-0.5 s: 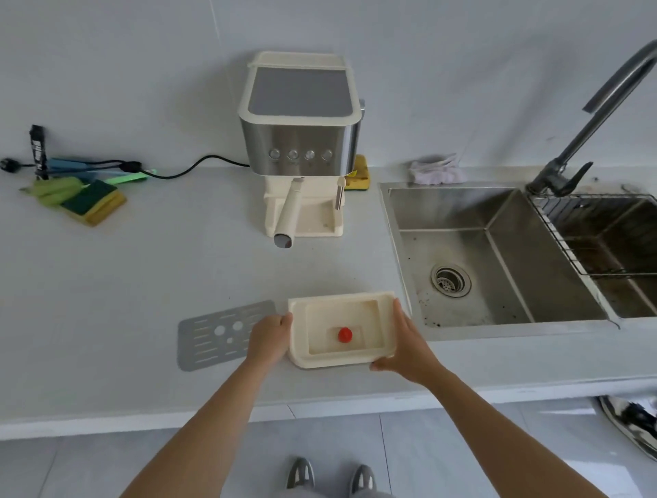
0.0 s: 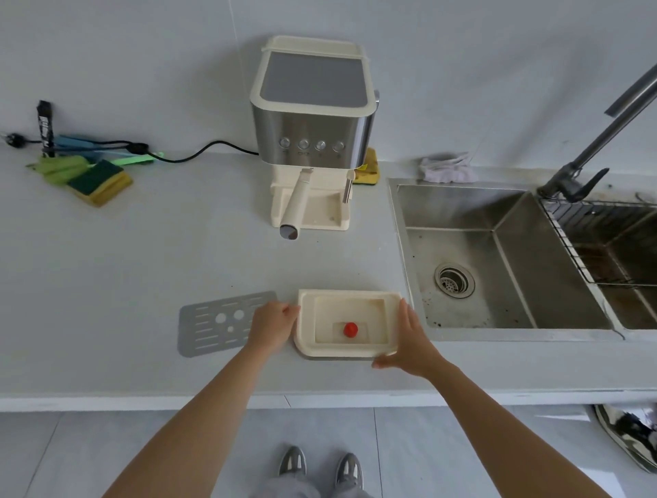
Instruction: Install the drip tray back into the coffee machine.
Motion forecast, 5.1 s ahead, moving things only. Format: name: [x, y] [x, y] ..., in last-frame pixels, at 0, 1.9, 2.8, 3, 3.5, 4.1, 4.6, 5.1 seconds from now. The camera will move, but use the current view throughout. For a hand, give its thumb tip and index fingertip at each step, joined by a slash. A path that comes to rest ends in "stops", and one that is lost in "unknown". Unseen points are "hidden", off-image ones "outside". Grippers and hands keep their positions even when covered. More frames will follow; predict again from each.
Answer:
cream plastic drip tray: [348, 323] [353, 324] [353, 324] [353, 324] [353, 324] [353, 324] [355, 323] [348, 304]
slotted metal drip grate: [226, 323] [221, 323] [346, 319] [355, 325] [352, 320] [351, 320] [354, 320] [346, 300]
left hand: [292, 305]/[285, 325] [168, 327]/[173, 332] [302, 307]/[290, 319] [315, 310]/[301, 317] [309, 306]/[297, 309] [319, 312]/[298, 299] [335, 364]/[307, 304] [326, 341]/[308, 289]
right hand: [365, 367]/[400, 292] [266, 305]/[260, 304] [378, 308]/[395, 302] [389, 316]/[406, 311] [382, 311]/[398, 309] [373, 319]/[393, 295] [369, 362]/[388, 301] [367, 334]/[378, 281]

